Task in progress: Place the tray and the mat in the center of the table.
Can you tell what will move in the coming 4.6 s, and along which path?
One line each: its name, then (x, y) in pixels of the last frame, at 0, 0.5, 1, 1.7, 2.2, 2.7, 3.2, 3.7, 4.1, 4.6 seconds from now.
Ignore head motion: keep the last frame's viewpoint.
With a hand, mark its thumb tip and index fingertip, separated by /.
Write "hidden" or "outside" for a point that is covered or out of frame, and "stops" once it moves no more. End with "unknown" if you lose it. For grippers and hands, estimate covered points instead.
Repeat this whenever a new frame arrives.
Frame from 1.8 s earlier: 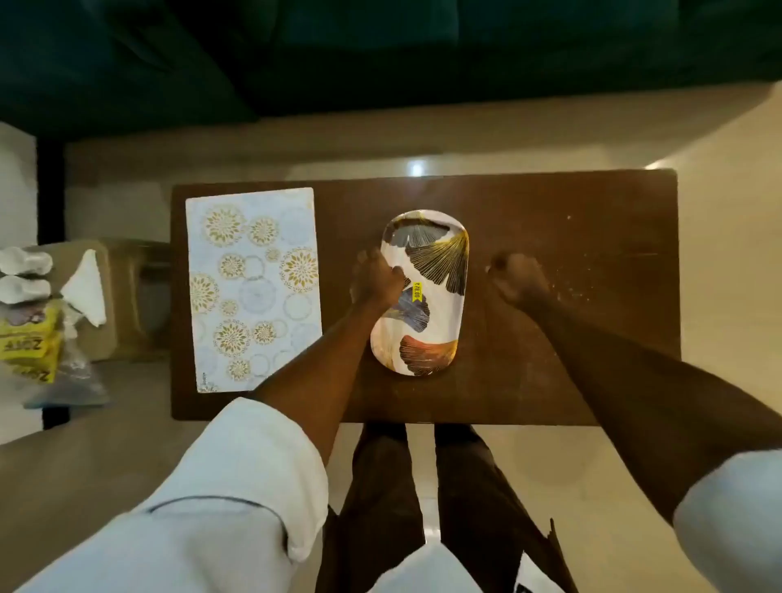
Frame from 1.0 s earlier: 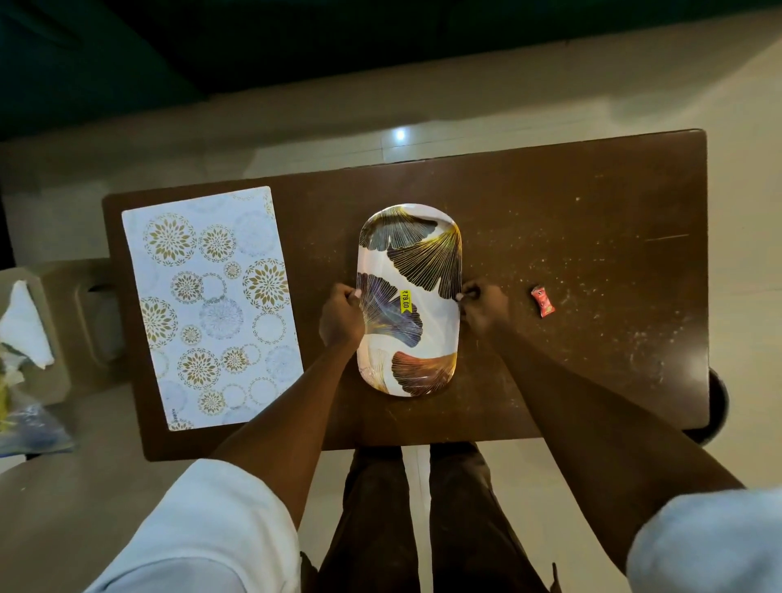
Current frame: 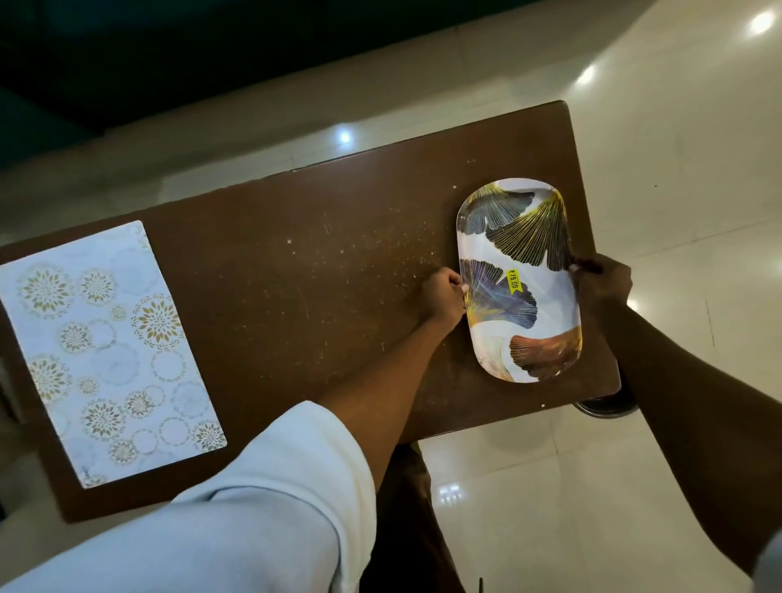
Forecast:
oval leaf-patterned tray: (519, 280) (537, 271) (525, 277) stops
white placemat with gold circles: (111, 355) (111, 355) (111, 355) (111, 355) (111, 355) (111, 355) (102, 359) (160, 322) (249, 334) (264, 326)
small red candy packet: (436, 292) (436, 292) (436, 292) (443, 192) (458, 160) (467, 167) stops
left hand: (462, 287)/(459, 288) (479, 291)/(476, 287) (408, 290)/(409, 289) (432, 204)/(437, 195) (422, 194)/(422, 181) (135, 389)/(107, 398) (169, 391)/(120, 431) (179, 388)/(113, 353) (247, 391)/(197, 333) (260, 383)/(212, 327)
right hand: (574, 270)/(577, 262) (586, 263)/(588, 255) (449, 286)/(449, 283) (450, 194)/(446, 190) (457, 161)/(467, 154) (199, 289)/(200, 273) (115, 363)/(66, 309) (182, 346)/(210, 275) (270, 364)/(321, 307) (290, 357)/(338, 296)

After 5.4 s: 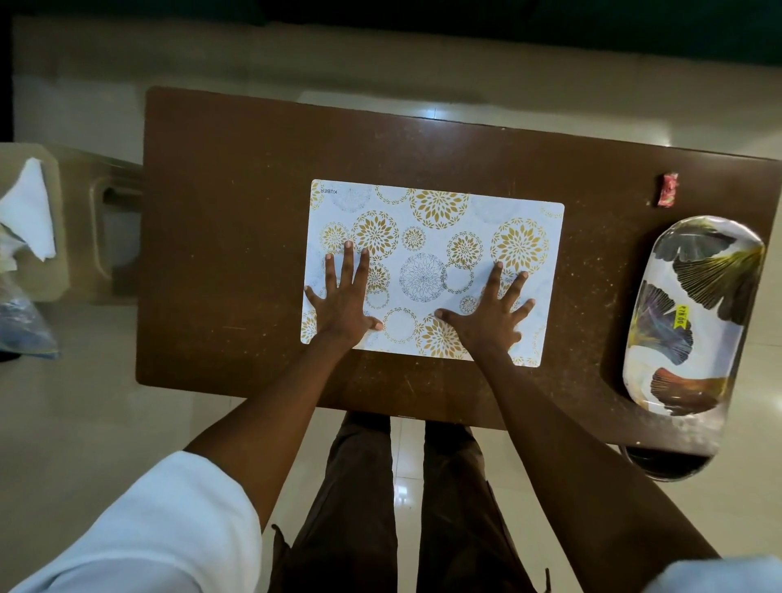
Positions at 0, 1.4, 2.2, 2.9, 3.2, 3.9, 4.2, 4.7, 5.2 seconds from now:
oval leaf-patterned tray: (690, 318) (690, 318) (689, 320) (658, 312) (604, 260) (431, 271) (437, 278) (431, 280) (430, 278)
left hand: (388, 325)/(363, 253) (392, 324)/(368, 253) (763, 234)/(769, 203) (671, 206)/(671, 206) (538, 183)/(553, 179) (325, 271)/(326, 264) (333, 267)/(334, 261) (327, 270)/(328, 263) (327, 273)/(327, 266)
right hand: (433, 308)/(499, 266) (441, 306)/(507, 269) (700, 421)/(698, 437) (679, 410)/(689, 411) (683, 344)/(696, 338) (533, 283)/(535, 272) (536, 297)/(540, 287) (529, 299)/(533, 289) (529, 295)/(534, 284)

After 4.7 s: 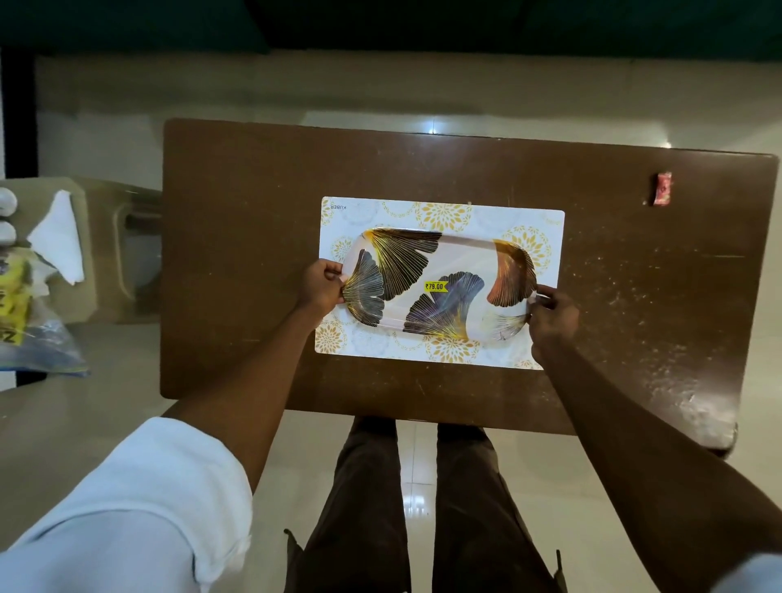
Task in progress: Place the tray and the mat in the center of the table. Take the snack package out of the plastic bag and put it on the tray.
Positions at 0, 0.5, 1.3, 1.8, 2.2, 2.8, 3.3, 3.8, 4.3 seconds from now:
oval leaf-patterned tray: (437, 286) (437, 285) (436, 283) (431, 267) stops
left hand: (338, 281)/(338, 274) (337, 284)/(337, 278) (337, 285)/(337, 277) (324, 293)/(326, 295) (287, 345)/(294, 340) unknown
right hand: (533, 300)/(537, 290) (533, 296)/(537, 286) (536, 294)/(539, 284) (539, 313)/(542, 306) (449, 311)/(446, 320) unknown

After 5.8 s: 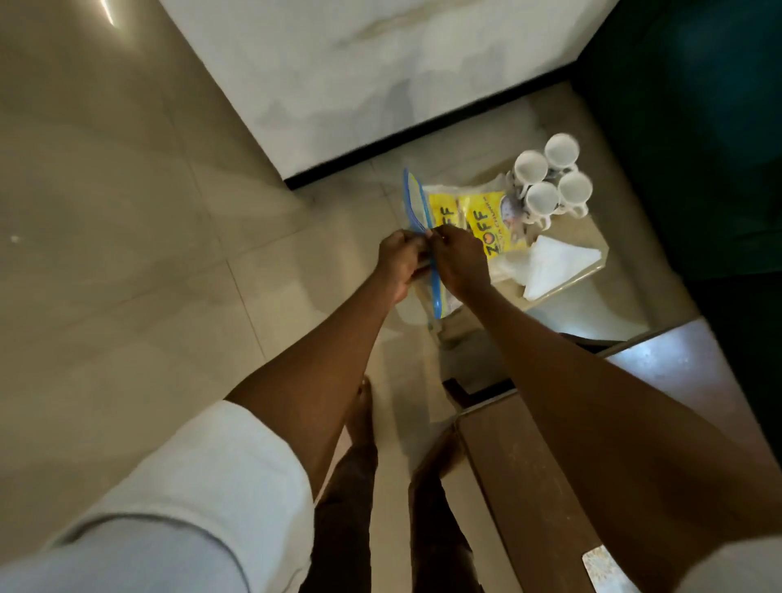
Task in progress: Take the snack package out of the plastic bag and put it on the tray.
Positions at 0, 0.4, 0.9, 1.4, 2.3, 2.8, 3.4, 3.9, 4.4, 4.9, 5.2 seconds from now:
clear zip bag with blue seal: (464, 242) (482, 216) hidden hidden hidden hidden hidden hidden hidden outside outside
yellow soya chunks packet: (489, 224) (447, 211) hidden hidden hidden hidden hidden outside hidden hidden hidden
yellow soya chunks packet: (447, 213) (437, 227) hidden hidden hidden hidden hidden outside hidden hidden hidden
left hand: (428, 238)/(427, 239) (632, 154)/(646, 158) unknown
right hand: (433, 229)/(430, 240) (653, 142)/(617, 181) unknown

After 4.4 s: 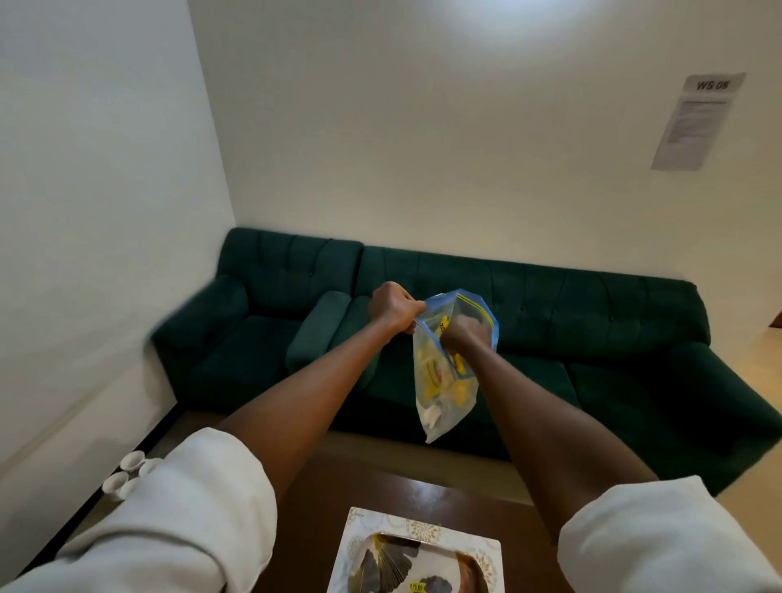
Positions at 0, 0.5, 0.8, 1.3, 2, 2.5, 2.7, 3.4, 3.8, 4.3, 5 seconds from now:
clear zip bag with blue seal: (450, 364) (433, 387) (427, 368) (343, 473) (285, 548) (277, 569) stops
yellow soya chunks packet: (447, 367) (456, 290) (492, 293) (365, 416) (293, 482) (348, 479) (347, 484) (431, 485) (401, 514) (388, 553) (387, 543)
yellow soya chunks packet: (445, 381) (481, 313) (517, 316) (385, 435) (312, 506) (366, 502) (362, 510) (423, 483) (393, 510) (383, 543) (383, 534)
left hand: (414, 313)/(411, 323) (411, 320)/(405, 336) (385, 341)/(384, 343) (300, 469)/(300, 463) (249, 545)/(249, 532) (253, 573)/outside (337, 489)/(346, 508) (418, 483)/(420, 497) (398, 502)/(394, 518) (386, 547)/(379, 547) (375, 539)/(359, 537)
right hand: (456, 341)/(455, 344) (490, 257)/(490, 257) (529, 275)/(527, 269) (390, 405)/(385, 402) (323, 471)/(317, 471) (370, 467)/(369, 465) (371, 473)/(370, 471) (402, 504)/(401, 506) (415, 503)/(423, 508) (397, 552)/(403, 558) (400, 549)/(402, 550)

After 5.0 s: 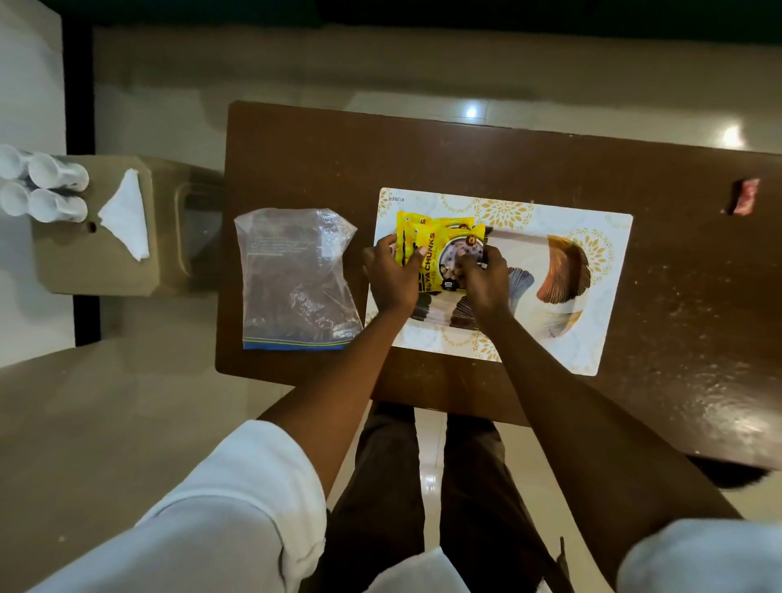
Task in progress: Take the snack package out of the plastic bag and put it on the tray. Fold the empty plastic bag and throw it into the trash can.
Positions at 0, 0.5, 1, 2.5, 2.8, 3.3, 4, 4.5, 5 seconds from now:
clear zip bag with blue seal: (296, 279) (296, 279) (296, 279) (296, 279) (300, 281) (284, 274) (281, 230) hidden hidden
yellow soya chunks packet: (445, 257) (437, 293) (428, 298) (423, 298) (423, 298) (423, 298) (423, 298) (423, 298) hidden
left hand: (425, 246)/(399, 240) (421, 279)/(398, 270) (403, 270)/(394, 277) (247, 284)/(244, 289) (234, 286)/(227, 276) (223, 265)/(235, 283) (133, 207)/(75, 129) unknown
right hand: (465, 254)/(468, 250) (462, 292)/(463, 288) (452, 298)/(456, 298) (346, 269)/(339, 274) (338, 272)/(348, 274) (320, 259)/(323, 270) (397, 188)/(415, 144) unknown

